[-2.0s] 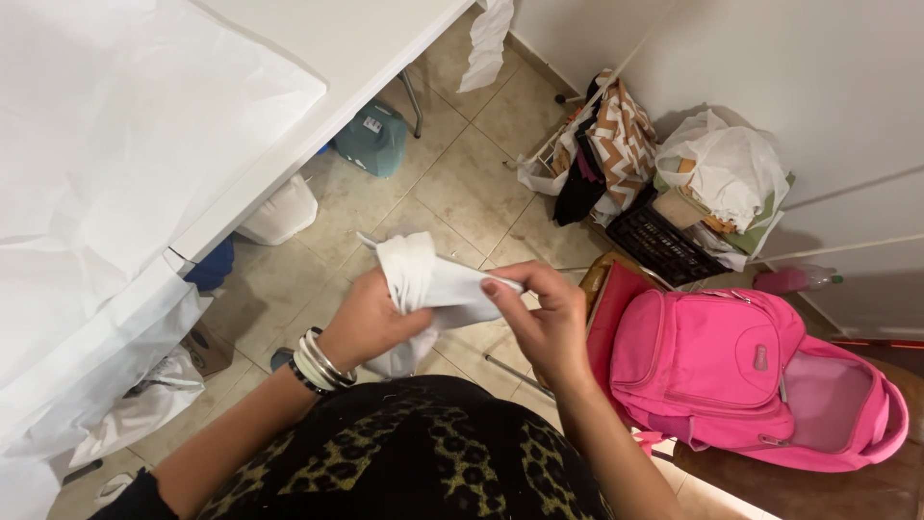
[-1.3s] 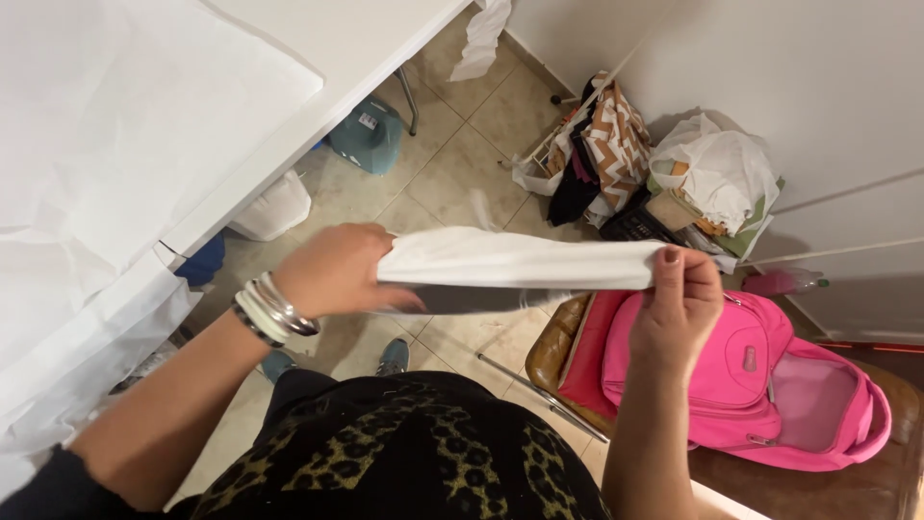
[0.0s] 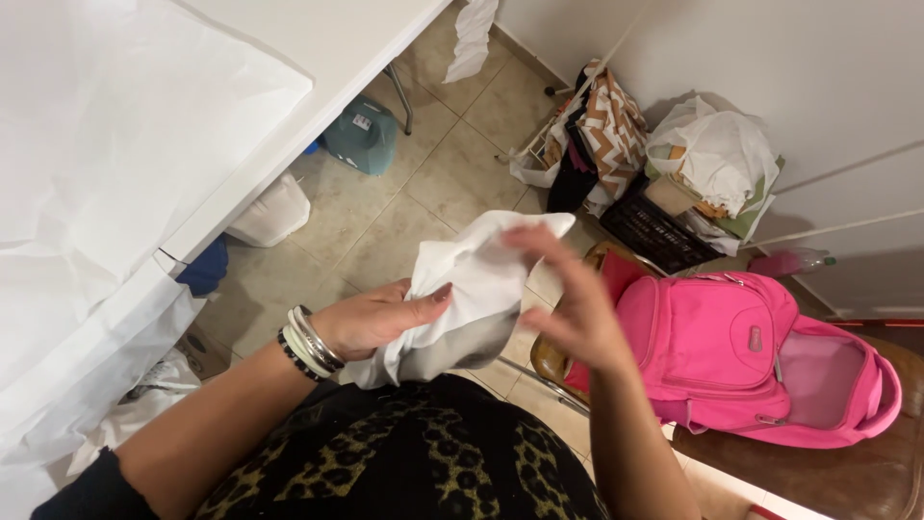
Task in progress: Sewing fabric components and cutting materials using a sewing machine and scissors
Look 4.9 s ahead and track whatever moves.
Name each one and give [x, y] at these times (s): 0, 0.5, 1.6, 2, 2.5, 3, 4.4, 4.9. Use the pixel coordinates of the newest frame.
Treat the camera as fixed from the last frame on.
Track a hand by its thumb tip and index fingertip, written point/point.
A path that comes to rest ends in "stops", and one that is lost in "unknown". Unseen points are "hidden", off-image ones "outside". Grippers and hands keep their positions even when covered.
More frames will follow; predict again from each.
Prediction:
white and grey fabric piece: [462, 296] [475, 296] [470, 279] [428, 284] [430, 312] [437, 316] [405, 295] [423, 302]
left hand: [455, 288]/[464, 309] [383, 258]/[388, 237] [459, 333]/[494, 270] [445, 330]/[450, 261] [437, 333]/[455, 310] [455, 380]/[474, 352] [472, 353]/[458, 292] [488, 360]/[477, 303]
right hand: [516, 309]/[517, 237] [546, 344]/[541, 334] [555, 266]/[547, 251] [487, 295]/[486, 288] [486, 273]/[474, 288] [512, 267]/[498, 283] [502, 312]/[506, 288] [528, 319]/[526, 304]

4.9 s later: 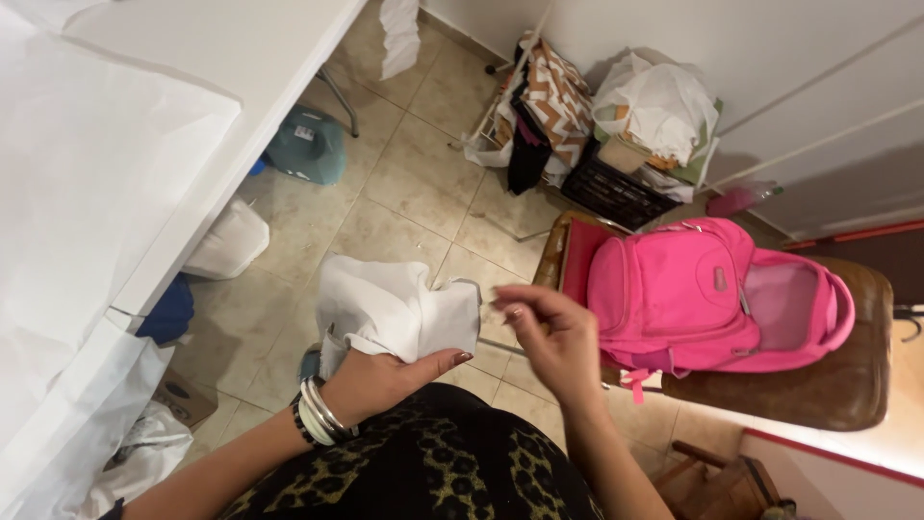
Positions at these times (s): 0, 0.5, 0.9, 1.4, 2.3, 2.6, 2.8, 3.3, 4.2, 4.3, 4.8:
white and grey fabric piece: [393, 311] [370, 295] [323, 255] [19, 17] outside [147, 26] [156, 29] [157, 29] [160, 32] [159, 33] [168, 51]
left hand: [467, 355]/[447, 301] [445, 352]/[428, 288] [414, 296]/[371, 314] [110, 23]/outside outside outside outside outside outside outside outside
right hand: [500, 306]/[494, 292] [505, 292]/[500, 284] [444, 242]/[448, 246] [301, 34]/[302, 46] outside outside outside outside outside outside outside

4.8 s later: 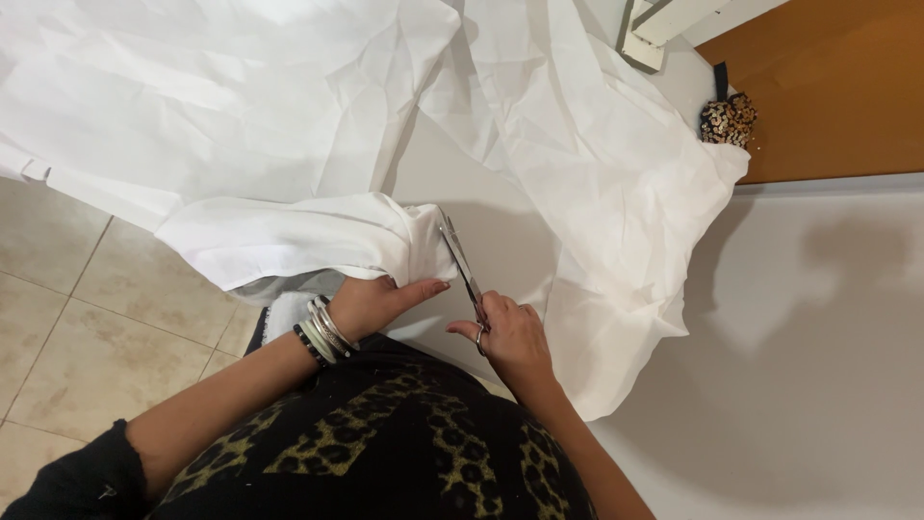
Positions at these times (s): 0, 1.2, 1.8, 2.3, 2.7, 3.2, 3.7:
white and grey fabric piece: [310, 246] [309, 248] [308, 249] [301, 259] [300, 259] [303, 258] [300, 266]
metal scissors: [469, 282] [472, 280] [502, 258] [481, 234] stops
left hand: [440, 291]/[422, 244] [434, 294]/[418, 249] [429, 290]/[419, 244] [428, 297]/[413, 246] [427, 300]/[414, 250] [422, 309]/[415, 259] [412, 323]/[413, 286]
right hand: [448, 330]/[486, 322] [454, 333]/[494, 323] [493, 298]/[509, 278] [494, 249]/[489, 263] [488, 246]/[485, 241] [469, 257]/[466, 241] [440, 289]/[445, 260]

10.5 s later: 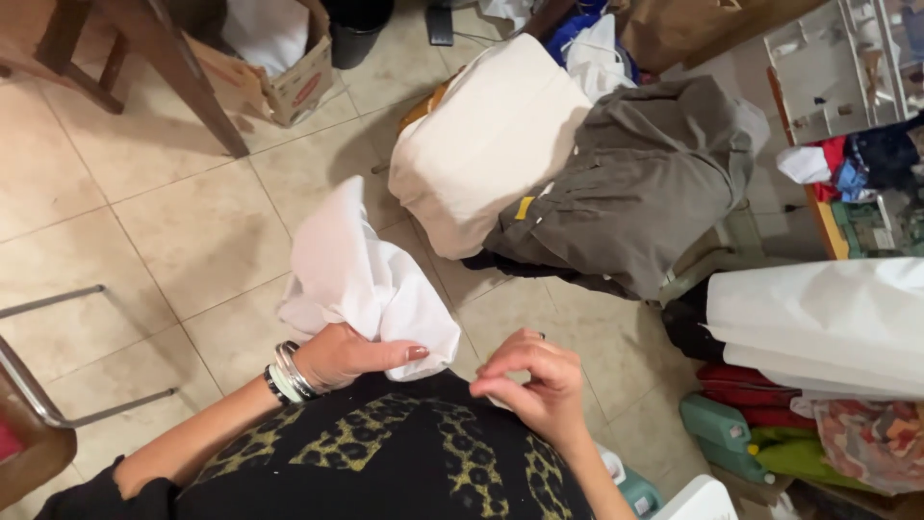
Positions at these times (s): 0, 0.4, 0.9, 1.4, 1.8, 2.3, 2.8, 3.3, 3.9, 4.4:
white and grey fabric piece: [368, 289] [345, 279] [392, 296] [400, 283] [401, 277] [432, 253] [475, 220] [444, 216] [381, 210] [392, 237]
left hand: [418, 357]/[431, 342] [398, 330]/[409, 305] [438, 332]/[442, 320] [447, 351]/[462, 326] [457, 338]/[474, 329] [406, 284]/[393, 262] [393, 264]/[386, 263] [417, 242]/[418, 270] [411, 295]/[405, 267] [394, 262]/[397, 256]
right hand: [466, 390]/[483, 376] [484, 293]/[485, 299] [451, 283]/[452, 293] [456, 282]/[460, 292] [465, 271]/[467, 283] [529, 234]/[518, 248] [595, 155]/[575, 162] [580, 192]/[551, 212] [415, 298]/[421, 263] [474, 223]/[457, 234]

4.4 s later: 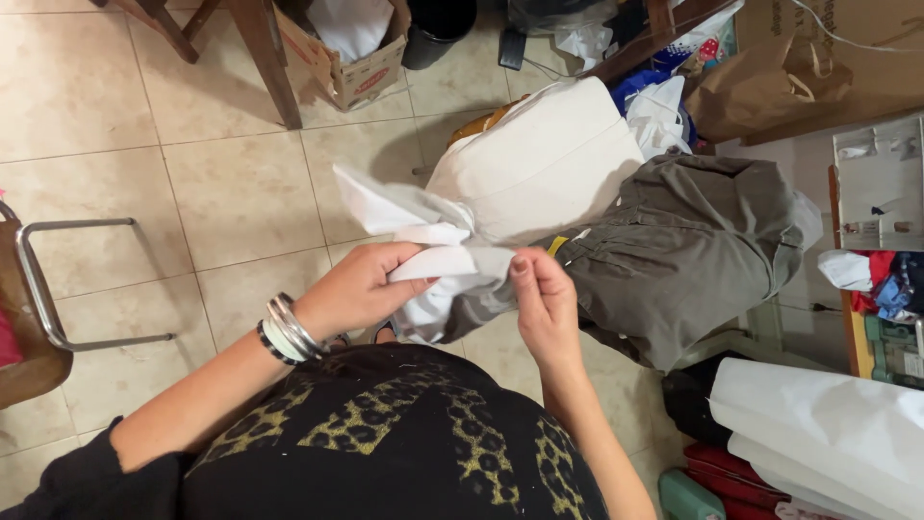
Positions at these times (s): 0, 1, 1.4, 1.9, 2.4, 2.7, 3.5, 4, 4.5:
white and grey fabric piece: [433, 257] [448, 297] [425, 276] [414, 278] [433, 279] [431, 282] [433, 286] [431, 279] [426, 276]
left hand: [431, 283]/[434, 277] [463, 364]/[478, 348] [450, 304]/[471, 281] [445, 322]/[464, 290] [451, 302]/[471, 275] [451, 299]/[475, 270] [435, 334]/[459, 305] [463, 325]/[486, 290] [439, 335]/[462, 308]
right hand: [516, 262]/[496, 268] [508, 230]/[507, 242] [504, 286]/[483, 287] [496, 294]/[493, 303] [509, 286]/[498, 295] [508, 290]/[497, 298] [489, 285]/[484, 294] [497, 276]/[490, 284] [487, 271]/[480, 282]

